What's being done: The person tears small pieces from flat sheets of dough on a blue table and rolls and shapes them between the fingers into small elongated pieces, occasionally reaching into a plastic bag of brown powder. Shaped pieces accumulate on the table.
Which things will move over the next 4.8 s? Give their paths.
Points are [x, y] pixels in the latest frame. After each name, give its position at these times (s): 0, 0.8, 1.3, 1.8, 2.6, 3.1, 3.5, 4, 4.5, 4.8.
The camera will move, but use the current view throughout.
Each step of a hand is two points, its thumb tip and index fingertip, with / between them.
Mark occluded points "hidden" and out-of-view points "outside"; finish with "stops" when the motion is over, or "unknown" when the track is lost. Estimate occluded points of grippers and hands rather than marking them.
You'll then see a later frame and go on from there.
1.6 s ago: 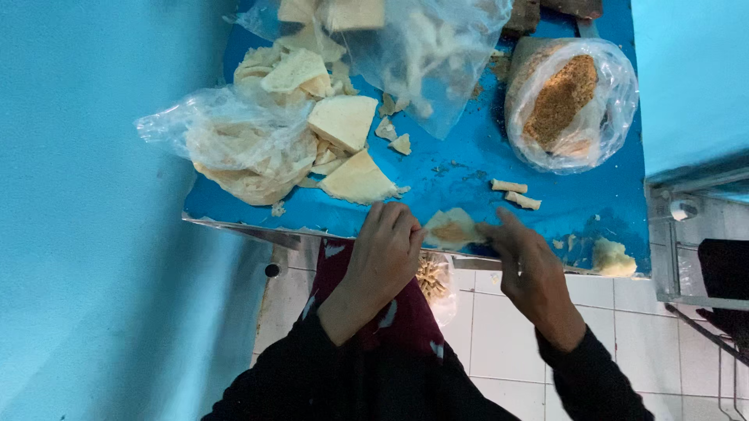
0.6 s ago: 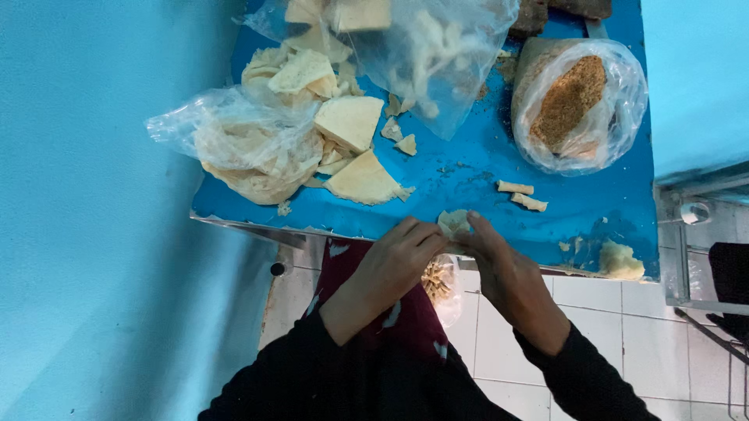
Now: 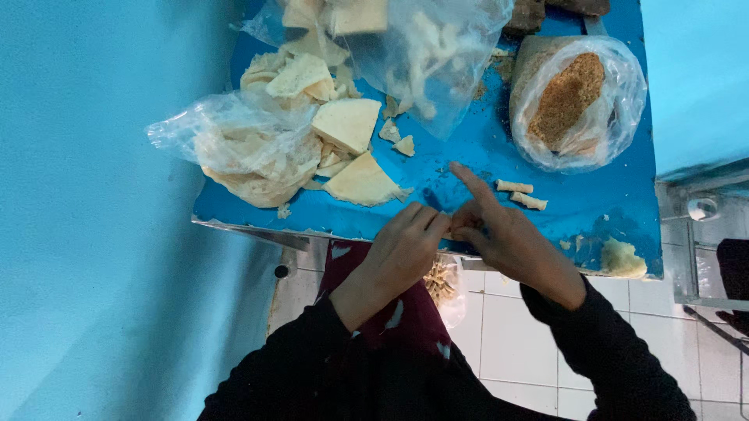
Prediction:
left hand: [435, 235]/[443, 223] [440, 220]/[441, 218] [429, 236]/[430, 231] [426, 260]/[427, 236] [442, 239]/[449, 224] [445, 240]/[449, 233] [445, 234]/[446, 232] [441, 232]/[447, 224] [444, 231]/[448, 229] [449, 233]/[448, 235]
right hand: [458, 237]/[457, 168] [464, 229]/[460, 164] [475, 230]/[467, 191] [485, 253]/[468, 217] [469, 240]/[480, 201] [465, 247]/[471, 216] [466, 237]/[470, 197] [469, 239]/[475, 193] [465, 232]/[483, 181] [463, 234]/[472, 171]

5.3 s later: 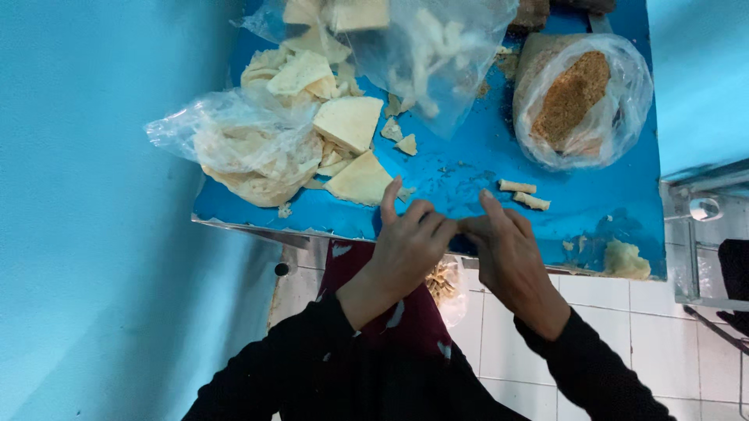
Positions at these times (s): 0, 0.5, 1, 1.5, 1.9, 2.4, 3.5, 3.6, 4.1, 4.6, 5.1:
filled dough wrapper roll: [456, 226] [454, 220] [455, 212] [491, 218] [523, 224] stops
left hand: [448, 228]/[446, 229] [444, 235]/[444, 220] [387, 201]/[379, 168] [372, 189]/[371, 183] [334, 188]/[332, 166] [347, 173]/[341, 150] [374, 179]/[371, 157] [378, 178]/[373, 158] [371, 178]/[377, 166] [372, 175]/[374, 162] [369, 174]/[363, 165]
right hand: [472, 233]/[481, 196] [471, 229]/[473, 202] [469, 225]/[485, 177] [499, 198]/[507, 155] [358, 189]/[361, 139] [365, 193]/[381, 140] [389, 174]/[410, 135] [391, 172]/[410, 133] [395, 171]/[416, 134] [395, 173]/[416, 135] [385, 181]/[420, 130]

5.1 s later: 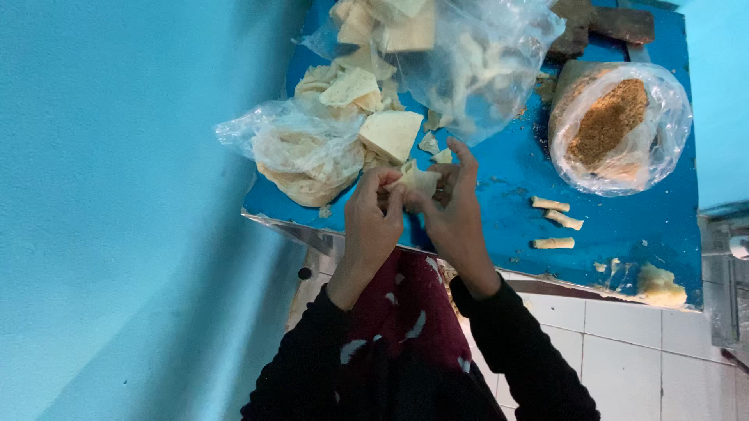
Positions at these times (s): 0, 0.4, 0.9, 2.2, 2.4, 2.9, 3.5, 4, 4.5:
filled dough wrapper roll: [554, 243] [554, 243] [539, 247] hidden hidden hidden hidden hidden hidden
thin dough wrapper: [419, 179] [568, 181] [489, 238] stops
left hand: [401, 186]/[396, 177] [386, 182]/[382, 173] [460, 258]/[464, 250] [439, 255]/[447, 244] [440, 258]/[447, 247] [444, 265]/[454, 252] [457, 264]/[467, 252] stops
right hand: [417, 194]/[453, 147] [571, 187]/[619, 154] [553, 259]/[564, 215] [597, 344]/[590, 311] [652, 359]/[648, 306] [611, 346]/[587, 307] [512, 235]/[483, 201] [527, 248]/[489, 225] [603, 203]/[575, 172]

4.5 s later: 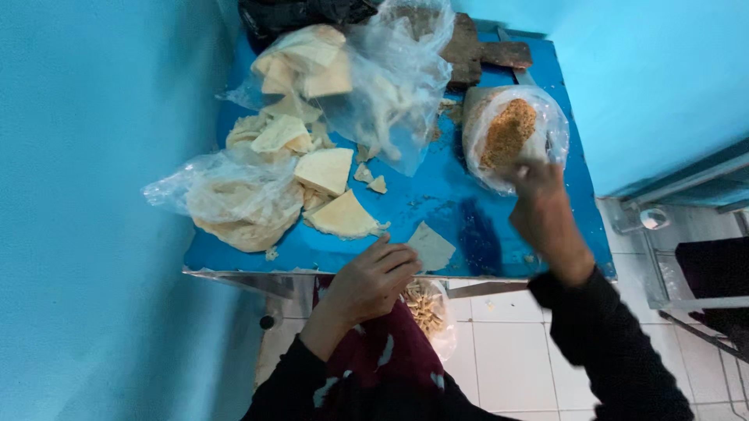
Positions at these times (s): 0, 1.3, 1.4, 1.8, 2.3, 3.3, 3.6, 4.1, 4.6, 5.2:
thin dough wrapper: [431, 248] [431, 248] [431, 248] [431, 248] [428, 248] [422, 237] [423, 234] [423, 233] [423, 229] hidden
left hand: [411, 280]/[419, 267] [407, 263]/[395, 255] [404, 260]/[394, 255] [403, 257]/[394, 255] [419, 258]/[414, 256] [413, 256]/[417, 245] [420, 250]/[414, 249] [414, 244]/[413, 239] [423, 255]/[410, 224] [336, 216]/[344, 198]
right hand: [523, 202]/[495, 179] [441, 235]/[447, 202] [423, 254]/[425, 224] [483, 265]/[453, 242] [461, 255]/[466, 208] [433, 248]/[418, 203] [445, 249]/[428, 213] [444, 242]/[432, 205] [463, 254]/[439, 219] [444, 295]/[443, 269]

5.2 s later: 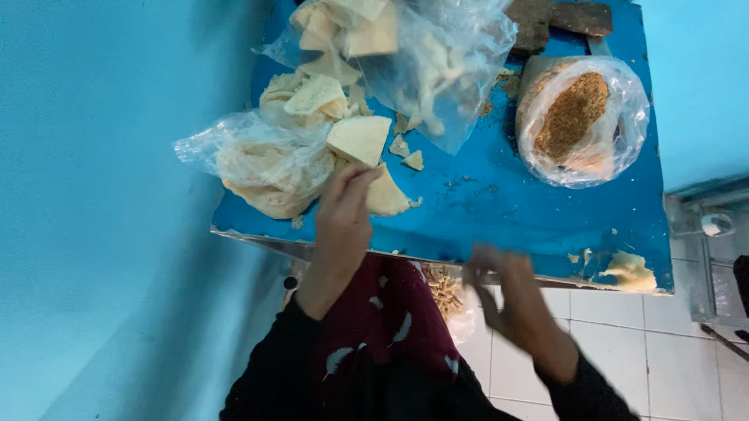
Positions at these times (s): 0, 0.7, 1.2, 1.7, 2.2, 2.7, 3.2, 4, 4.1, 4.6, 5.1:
wedge-shaped stack of dough sheets: [384, 194] [357, 187] [378, 198] [373, 192] stops
thin dough wrapper: hidden hidden [388, 179] [464, 212] [475, 229] [464, 236] [467, 238] [471, 243] [473, 237] [465, 220] [476, 229]
spare dough sheet: hidden hidden hidden hidden hidden hidden hidden [447, 237] [448, 234] [374, 185] [374, 185]
left hand: [367, 188]/[377, 170] [331, 188]/[333, 173] [371, 186]/[367, 170] [460, 230]/[455, 213] [471, 248]/[468, 221] [455, 239]/[456, 235] [458, 247]/[453, 240] [451, 237]/[437, 231] [452, 237]/[439, 233] [423, 221]/[428, 198] [463, 270]/[467, 247]
right hand: [471, 282]/[474, 256] [370, 197]/[373, 158] [403, 179]/[417, 149] [478, 234]/[511, 205] [482, 240]/[514, 210] [480, 245]/[513, 221] [477, 250]/[514, 223] [491, 243]/[514, 215] [471, 250]/[510, 216] [473, 239]/[499, 196] [533, 235]/[494, 205]

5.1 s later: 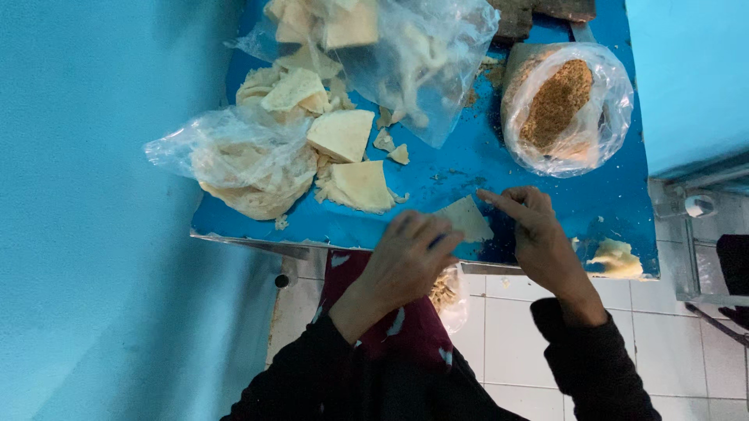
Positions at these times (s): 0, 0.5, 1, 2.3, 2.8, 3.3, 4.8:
thin dough wrapper: [465, 221] [469, 236] [467, 232] [447, 228] stops
left hand: [453, 263]/[457, 239] [450, 264]/[458, 243] [448, 262]/[458, 242] [442, 253]/[439, 238] [418, 236]/[407, 224] [424, 232]/[415, 228] [430, 245]/[437, 236]
right hand: [521, 225]/[482, 197] [504, 228]/[463, 202] [521, 239]/[479, 229] [553, 127]/[557, 109] [531, 129]/[540, 97] [448, 229]/[452, 198] [468, 230]/[483, 194]

